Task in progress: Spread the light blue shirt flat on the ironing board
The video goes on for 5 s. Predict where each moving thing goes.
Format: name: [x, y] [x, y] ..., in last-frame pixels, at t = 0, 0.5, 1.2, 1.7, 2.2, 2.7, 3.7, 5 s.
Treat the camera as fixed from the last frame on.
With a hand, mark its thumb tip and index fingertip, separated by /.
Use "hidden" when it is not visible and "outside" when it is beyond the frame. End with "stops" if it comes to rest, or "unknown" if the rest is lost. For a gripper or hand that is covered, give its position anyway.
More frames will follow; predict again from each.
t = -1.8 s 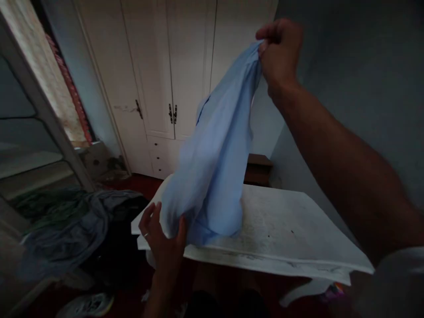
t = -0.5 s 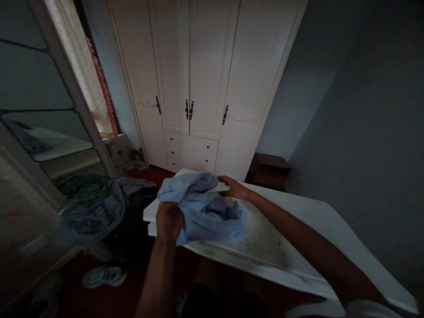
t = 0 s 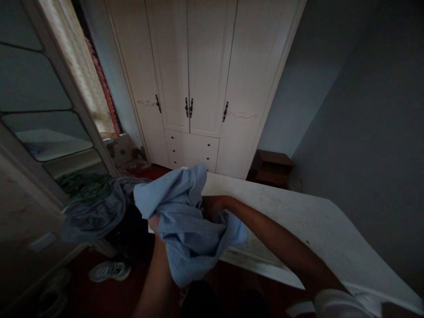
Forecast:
light blue button-up shirt: [187, 223] [191, 213] [201, 198] [202, 190] [204, 202] [204, 201] [205, 202] [206, 206]
right hand: [202, 220]/[189, 214] [215, 186]/[217, 189] [233, 173]/[245, 177] [261, 186]/[266, 172] [233, 167]/[231, 159] [228, 221]/[221, 212] [228, 217]/[222, 215] [215, 222]/[214, 222]

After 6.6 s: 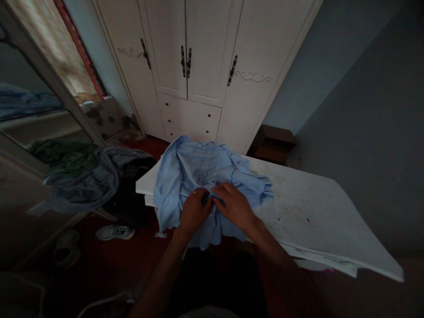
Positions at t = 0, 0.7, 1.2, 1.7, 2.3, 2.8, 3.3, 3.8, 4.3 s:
left hand: [213, 198]/[210, 194] [213, 195]/[217, 196] [212, 195]/[216, 196] [215, 197]/[218, 197] [213, 195]/[217, 198] [213, 195]/[217, 198] [212, 194]/[215, 197] [217, 196]/[218, 200] [199, 200]/[200, 205]
right hand: [218, 199]/[211, 193] [219, 195]/[219, 196] [219, 193]/[217, 193] [221, 195]/[221, 200] [220, 195]/[221, 199] [221, 195]/[225, 201] [217, 194]/[220, 200] [220, 192]/[220, 196] [226, 194]/[225, 190]

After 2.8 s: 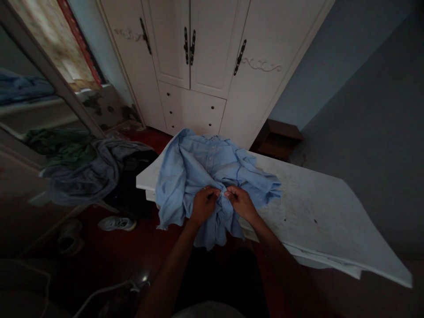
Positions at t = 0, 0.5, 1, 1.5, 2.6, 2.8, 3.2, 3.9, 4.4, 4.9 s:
left hand: [217, 193]/[221, 197] [216, 192]/[219, 196] [222, 195]/[222, 199] [202, 199]/[204, 204] [216, 179]/[218, 187] [214, 180]/[216, 187] [217, 181]/[215, 192] [221, 184]/[220, 190] stops
right hand: [225, 193]/[229, 200] [222, 192]/[224, 198] [224, 190]/[224, 194] [231, 193]/[230, 188] [220, 181]/[218, 184] stops

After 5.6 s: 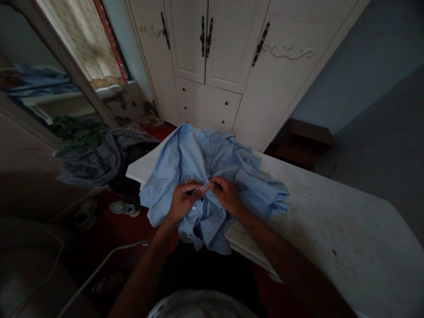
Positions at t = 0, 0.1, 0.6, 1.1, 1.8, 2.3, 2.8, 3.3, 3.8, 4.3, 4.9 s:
left hand: [208, 189]/[206, 193] [207, 189]/[206, 193] [205, 185]/[203, 190] [200, 181]/[200, 187] [208, 172]/[204, 167] [209, 170]/[210, 172] [209, 174]/[211, 176] [212, 175]/[213, 175] [212, 177]/[216, 173] [212, 178]/[212, 180] [213, 179]/[215, 182]
right hand: [209, 184]/[209, 188] [209, 184]/[209, 188] [205, 186]/[208, 188] [210, 185]/[212, 187] [221, 188]/[222, 188] [218, 181]/[221, 177] [213, 172]/[211, 173] [216, 174]/[213, 174] [217, 175]/[216, 178] [213, 177]/[214, 178] [218, 178]/[219, 178]

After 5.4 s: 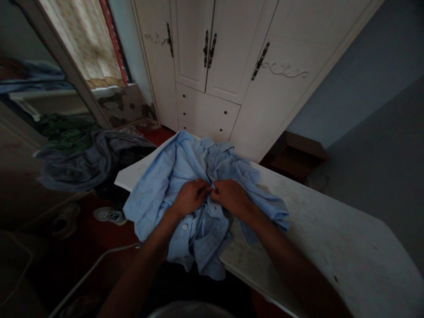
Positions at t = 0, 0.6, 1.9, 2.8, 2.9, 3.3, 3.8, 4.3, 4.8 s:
left hand: [210, 189]/[211, 193] [205, 189]/[211, 192] [210, 192]/[210, 193] [212, 193]/[211, 196] [211, 193]/[211, 197] [208, 193]/[208, 196] [206, 191]/[205, 194] [204, 186]/[202, 193] [214, 183]/[214, 181]
right hand: [213, 191]/[216, 192] [212, 192]/[214, 194] [211, 188]/[209, 188] [212, 184]/[213, 187] [212, 184]/[212, 187] [209, 188]/[210, 188] [211, 184]/[211, 184] [222, 193]/[225, 195] [228, 198]/[230, 200]

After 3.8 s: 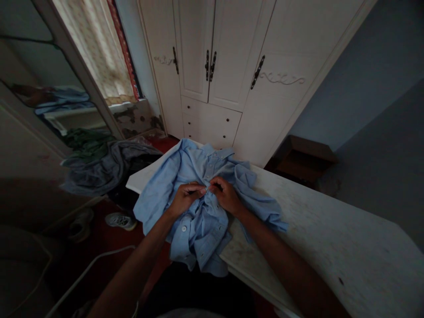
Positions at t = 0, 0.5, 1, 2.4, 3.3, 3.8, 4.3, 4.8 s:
left hand: [206, 191]/[205, 194] [204, 186]/[202, 194] [214, 185]/[214, 183] [214, 184]/[215, 186] [209, 184]/[212, 190] [206, 186]/[208, 193] [217, 175]/[214, 176] [217, 176]/[217, 178]
right hand: [211, 185]/[211, 186] [221, 193]/[224, 195] [227, 198]/[229, 200] [218, 183]/[218, 187] [214, 184]/[214, 188] [225, 175]/[227, 179] [226, 191]/[232, 192] [217, 172]/[218, 168]

